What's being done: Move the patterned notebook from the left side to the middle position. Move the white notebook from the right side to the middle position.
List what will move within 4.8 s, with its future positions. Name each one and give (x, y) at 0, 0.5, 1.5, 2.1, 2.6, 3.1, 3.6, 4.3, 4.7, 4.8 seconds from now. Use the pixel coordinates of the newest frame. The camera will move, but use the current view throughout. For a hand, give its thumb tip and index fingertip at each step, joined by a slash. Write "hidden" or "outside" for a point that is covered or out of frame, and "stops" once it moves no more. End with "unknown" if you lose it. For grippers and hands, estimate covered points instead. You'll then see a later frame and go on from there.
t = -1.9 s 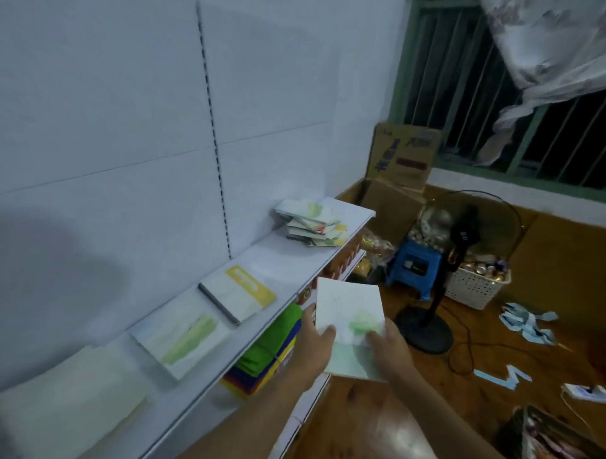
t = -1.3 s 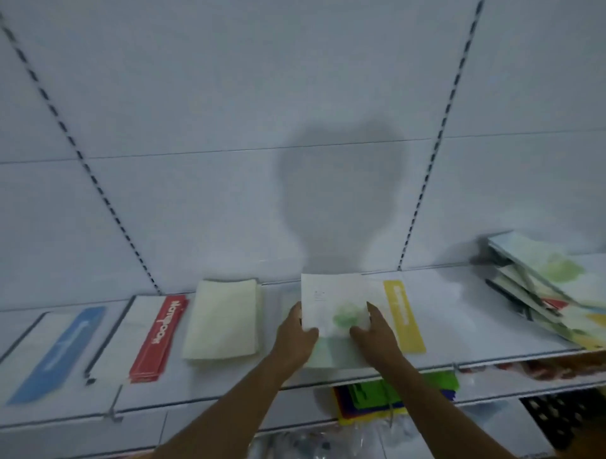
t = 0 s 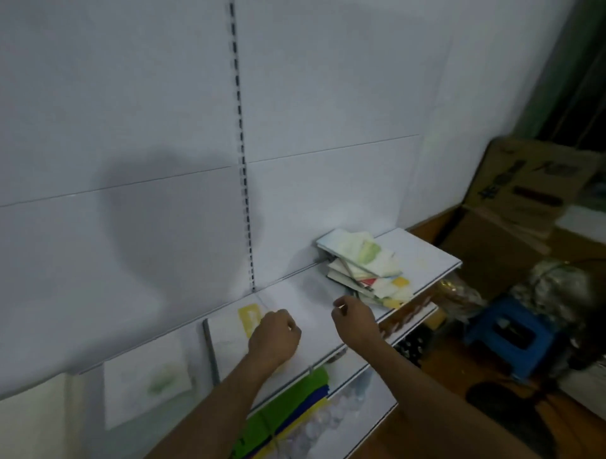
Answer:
notebook with green field and blue sky pattern: (358, 252) (358, 252) (357, 252) (285, 312) outside outside (114, 396) (154, 393) (155, 391) (140, 392)
left hand: (295, 323)/(292, 325) (405, 302)/(400, 301) (348, 246)/(344, 252) (292, 322)/(265, 319) outside outside (63, 428)/(42, 418) (118, 411)/(99, 399) (164, 371)/(160, 363) (228, 350)/(227, 346)
right hand: (335, 308)/(335, 306) (458, 303)/(456, 305) (365, 241)/(369, 241) (288, 285)/(289, 281) outside outside (125, 366)/(139, 354) (167, 377)/(169, 362) (236, 344)/(240, 338) (289, 339)/(292, 334)

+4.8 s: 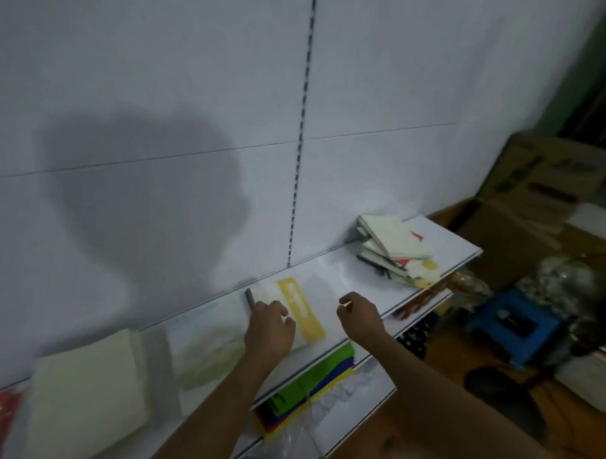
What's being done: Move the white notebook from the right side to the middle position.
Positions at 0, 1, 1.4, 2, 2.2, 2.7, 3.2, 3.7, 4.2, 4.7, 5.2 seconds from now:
bunch of cream-white notebooks: (394, 237) (394, 237) (392, 238) (391, 242) (371, 236) (261, 345) outside outside (33, 401) (96, 392) (97, 395)
left hand: (288, 313)/(284, 311) (449, 251)/(442, 250) (390, 230)/(376, 227) (393, 234)/(387, 236) (378, 228)/(366, 227) (269, 353)/(256, 365) outside outside outside (47, 408)/(18, 410) (52, 411)/(17, 396)
right hand: (340, 307)/(341, 304) (500, 255)/(498, 262) (432, 226)/(427, 230) (405, 225)/(407, 231) (384, 217)/(383, 222) (268, 310)/(260, 306) outside outside (25, 372)/(60, 350) (87, 381)/(121, 346) (91, 381)/(106, 363)

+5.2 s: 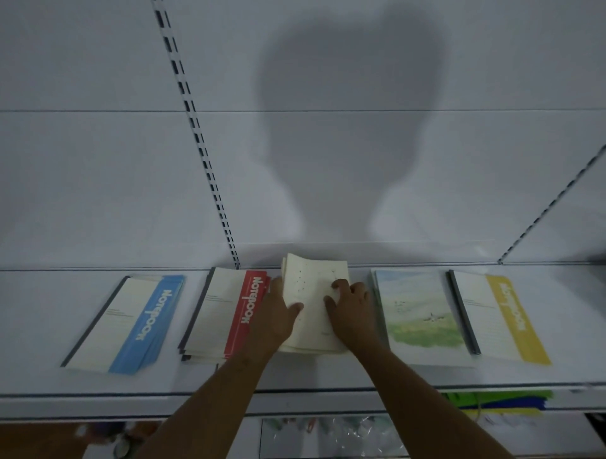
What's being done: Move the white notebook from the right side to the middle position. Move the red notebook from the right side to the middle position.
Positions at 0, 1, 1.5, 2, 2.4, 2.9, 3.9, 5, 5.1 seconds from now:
bunch of cream-white notebooks: (315, 303) (326, 296) stops
bunch of red-striped notebooks: outside outside outside outside outside outside outside (217, 302) (223, 302)
left hand: (302, 302)/(282, 280) outside outside outside outside outside outside (192, 323)/(177, 302) (197, 321)/(182, 303)
right hand: (327, 293)/(335, 284) outside outside outside outside outside (251, 434)/(247, 414) (219, 284)/(232, 277) (222, 287)/(235, 281)

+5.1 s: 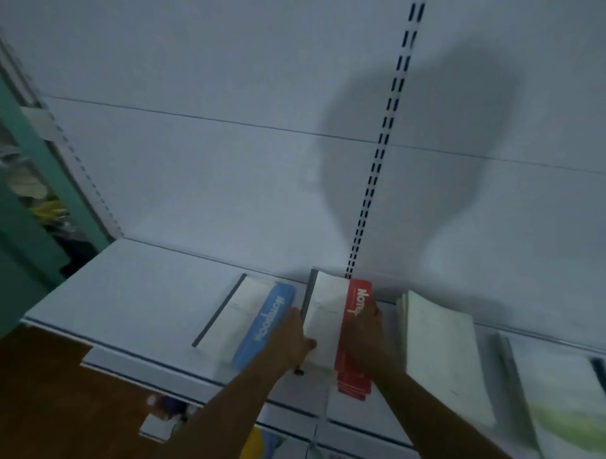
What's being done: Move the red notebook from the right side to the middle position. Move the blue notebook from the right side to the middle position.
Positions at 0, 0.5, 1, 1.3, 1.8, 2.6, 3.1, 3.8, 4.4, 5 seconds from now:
left hand: (319, 339)/(302, 316) (321, 349)/(306, 324) (375, 303)/(368, 302) (578, 430)/(562, 425) outside outside outside outside outside outside
right hand: (348, 312)/(357, 308) (346, 334)/(366, 311) (392, 296)/(392, 289) outside unknown

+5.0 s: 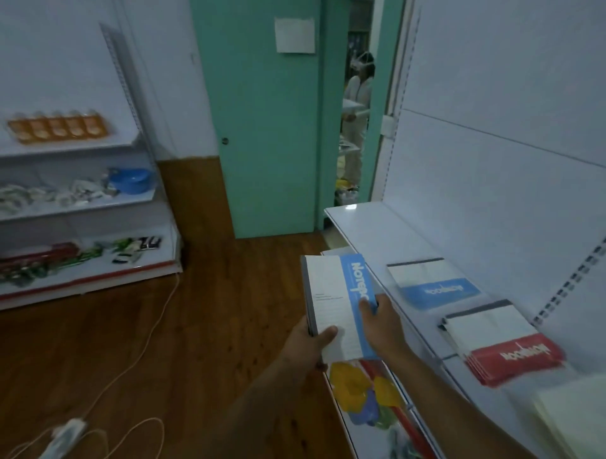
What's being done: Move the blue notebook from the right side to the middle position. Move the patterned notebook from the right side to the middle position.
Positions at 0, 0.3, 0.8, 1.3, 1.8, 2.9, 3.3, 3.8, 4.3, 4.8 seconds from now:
bunch of blue-striped notebooks: (340, 307) (324, 252) (354, 221) (429, 268) (428, 281) hidden hidden hidden hidden hidden
left hand: (337, 326)/(327, 314) (317, 259)/(309, 257) (342, 219)/(336, 216) (404, 255)/(406, 249) (408, 267)/(410, 256) outside unknown
right hand: (361, 297)/(366, 303) (340, 243)/(346, 250) (366, 216)/(371, 223) (433, 273)/(439, 276) (434, 280)/(450, 287) outside unknown

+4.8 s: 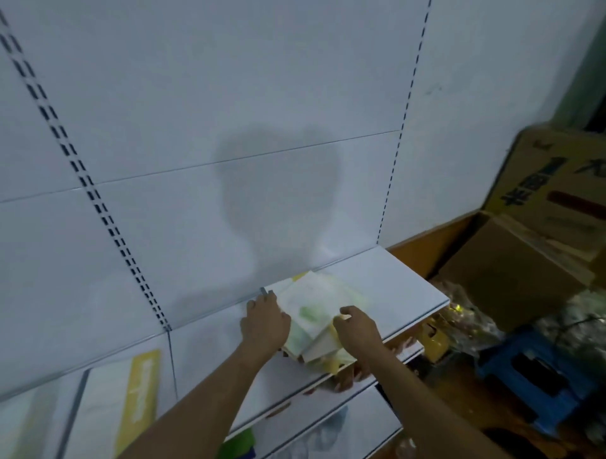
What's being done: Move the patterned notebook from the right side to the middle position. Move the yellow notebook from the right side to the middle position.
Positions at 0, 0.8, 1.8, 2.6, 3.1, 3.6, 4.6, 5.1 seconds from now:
white and mint notebook with green tree pattern: (308, 312) (271, 313) hidden outside outside outside hidden hidden
left hand: (283, 310)/(273, 295) (250, 322)/(238, 325) unknown
right hand: (336, 314)/(341, 308) (289, 296)/(297, 303) unknown

